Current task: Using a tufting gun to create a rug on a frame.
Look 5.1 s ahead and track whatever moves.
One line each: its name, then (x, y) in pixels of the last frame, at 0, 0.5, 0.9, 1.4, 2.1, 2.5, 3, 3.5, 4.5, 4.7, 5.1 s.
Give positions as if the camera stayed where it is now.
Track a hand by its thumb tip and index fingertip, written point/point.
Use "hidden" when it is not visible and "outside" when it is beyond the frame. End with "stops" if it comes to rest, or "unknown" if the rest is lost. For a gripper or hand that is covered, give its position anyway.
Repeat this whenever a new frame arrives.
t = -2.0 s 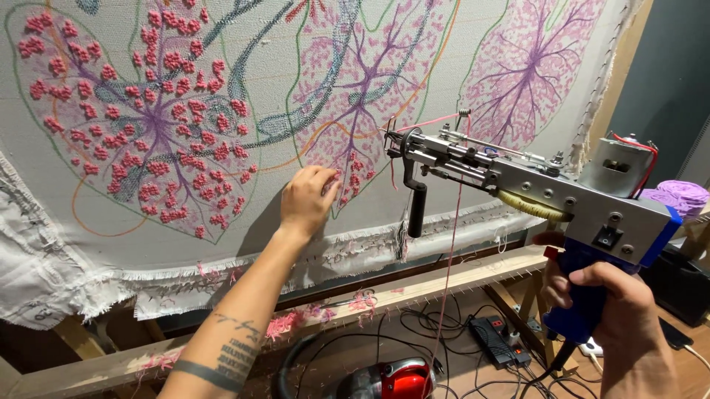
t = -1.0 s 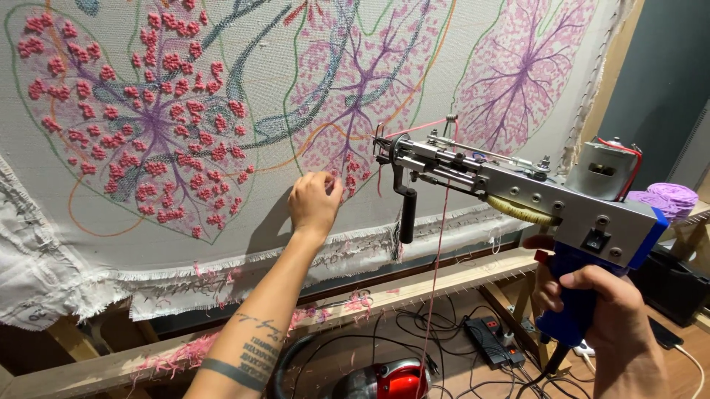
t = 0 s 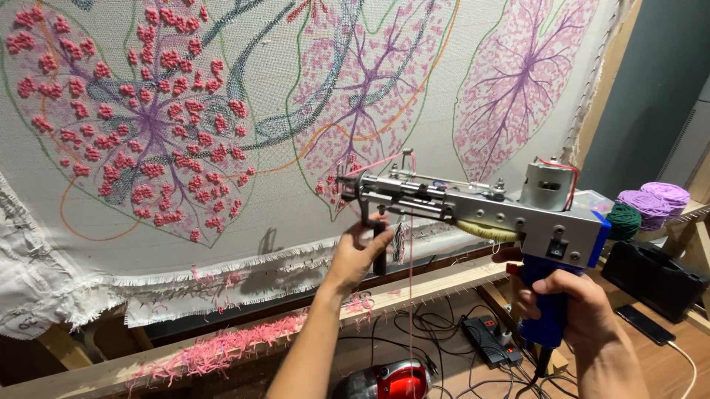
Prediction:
silver and blue tufting gun: (510, 223) (496, 224) (499, 226) (502, 230) (501, 230) (507, 231) (506, 228) (483, 219) (435, 215) (432, 210) (430, 202)
left hand: (388, 233)/(385, 218) (393, 266)/(401, 263) (391, 261)/(407, 257) (396, 258)/(407, 260) (405, 238)/(404, 242) (406, 239)/(407, 242) (407, 246)/(410, 247) (391, 239)/(384, 236) (346, 225)/(343, 217) (346, 223)/(342, 215) (345, 215)/(341, 207)
right hand: (543, 285)/(510, 268) (535, 284)/(497, 268) (536, 286)/(499, 269) (537, 287)/(499, 269) (530, 281)/(503, 272) (537, 290)/(503, 274) (541, 287)/(511, 272) (509, 274)/(499, 272) (446, 264)/(444, 251) (439, 253)/(438, 248) (437, 245)/(437, 241)

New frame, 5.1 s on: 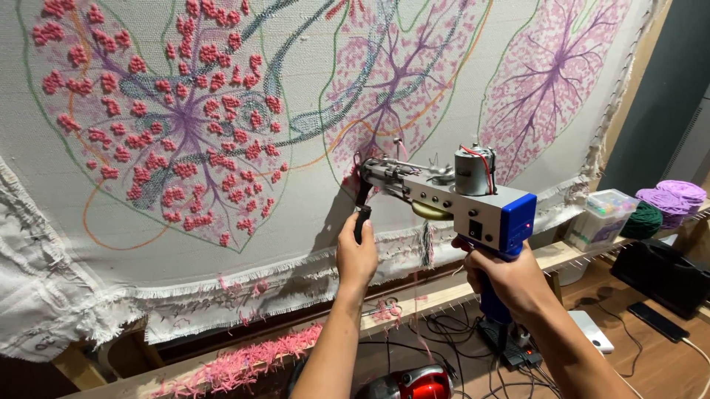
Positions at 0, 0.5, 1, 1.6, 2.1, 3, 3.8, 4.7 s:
silver and blue tufting gun: (457, 207) (510, 215) (563, 216) (534, 222) (512, 216) (461, 192) (537, 214) (577, 213)
left hand: (367, 220)/(361, 212) (419, 230)/(412, 215) (454, 236)/(449, 239) (441, 239)/(437, 241) (425, 233)/(426, 233) (400, 205)/(395, 211) (447, 230)/(446, 228) (374, 190)/(364, 191)
right hand: (469, 252)/(466, 247) (541, 273)/(534, 263) (603, 293)/(574, 267) (568, 287)/(542, 272) (545, 277)/(526, 267) (479, 238)/(468, 233) (572, 282)/(546, 268) (604, 286)/(562, 264)

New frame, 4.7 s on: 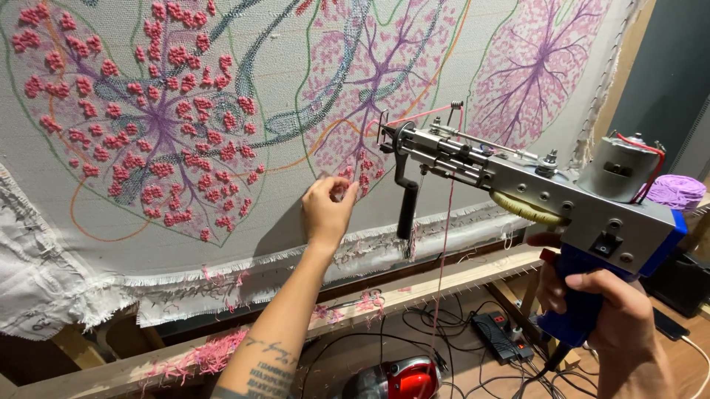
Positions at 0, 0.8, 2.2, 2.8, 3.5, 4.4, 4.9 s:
silver and blue tufting gun: (555, 206) (564, 206) (564, 206) (564, 207) (560, 201) (542, 207) (540, 212)
left hand: (359, 184)/(350, 185) (369, 197)/(363, 200) (346, 176)/(343, 182) (347, 174)/(340, 166) (338, 154)/(335, 155) (317, 142)/(319, 147) (345, 158)/(341, 160)

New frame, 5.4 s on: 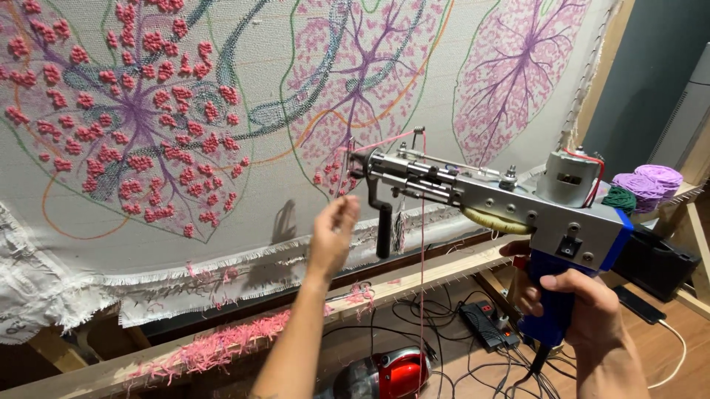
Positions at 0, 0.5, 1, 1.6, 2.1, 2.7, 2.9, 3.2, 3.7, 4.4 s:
silver and blue tufting gun: (521, 215) (521, 230) (517, 231) (524, 234) (525, 235) (527, 226) (516, 222) (494, 215) (470, 211) (430, 197)
left hand: (356, 208)/(357, 200) (402, 253)/(415, 239) (405, 255)/(404, 259) (401, 254)/(416, 238) (408, 249)/(416, 244) (416, 248)/(418, 246) (405, 241)/(405, 233) (404, 236)/(386, 226) (388, 232)/(372, 227) (346, 212)/(340, 201)
right hand: (552, 280)/(511, 261) (557, 287)/(512, 267) (547, 283)/(508, 274) (544, 293)/(517, 287) (546, 295)/(523, 296) (552, 290)/(526, 285) (542, 286)/(523, 276) (513, 276)/(492, 260) (485, 265)/(472, 254) (435, 240)/(436, 237)

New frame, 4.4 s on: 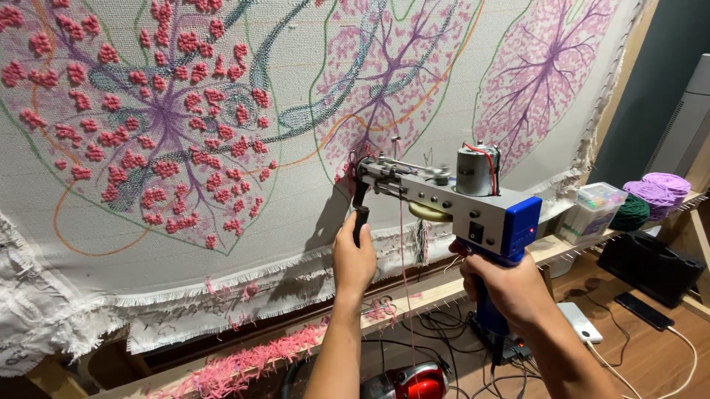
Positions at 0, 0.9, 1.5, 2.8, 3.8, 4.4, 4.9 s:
silver and blue tufting gun: (457, 208) (521, 222) (569, 220) (519, 222) (456, 229) (455, 224) (514, 216)
left hand: (364, 224)/(355, 211) (432, 225)/(434, 222) (426, 215)/(421, 227) (439, 238)/(430, 237) (371, 218)/(367, 221) (366, 211)/(360, 215) (427, 223)/(429, 220)
right hand: (467, 256)/(465, 252) (554, 285)/(535, 270) (601, 296)/(570, 271) (555, 293)/(533, 279) (469, 278)/(468, 268) (465, 274)/(463, 266) (554, 282)/(530, 266)

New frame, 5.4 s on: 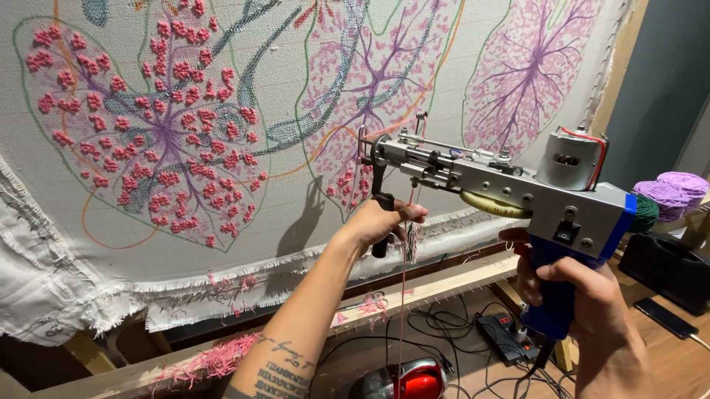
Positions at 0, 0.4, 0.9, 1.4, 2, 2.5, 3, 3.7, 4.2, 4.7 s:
silver and blue tufting gun: (518, 197) (533, 198) (521, 205) (514, 214) (519, 221) (519, 218) (519, 216) (499, 214) (476, 208) (428, 205)
left hand: (417, 211)/(424, 215) (365, 194)/(350, 184) (345, 185)/(342, 183) (383, 213)/(379, 203) (402, 244)/(409, 245) (407, 233)/(407, 229) (407, 233)/(397, 236) (380, 229)/(388, 242) (368, 227)/(376, 243) (339, 211)/(340, 208)
right hand: (547, 270)/(514, 244) (553, 269)/(518, 240) (546, 270)/(507, 243) (545, 276)/(503, 254) (553, 280)/(509, 265) (559, 280)/(521, 267) (559, 285)/(537, 268) (530, 278)/(510, 260) (502, 271)/(486, 255) (433, 255)/(432, 249)

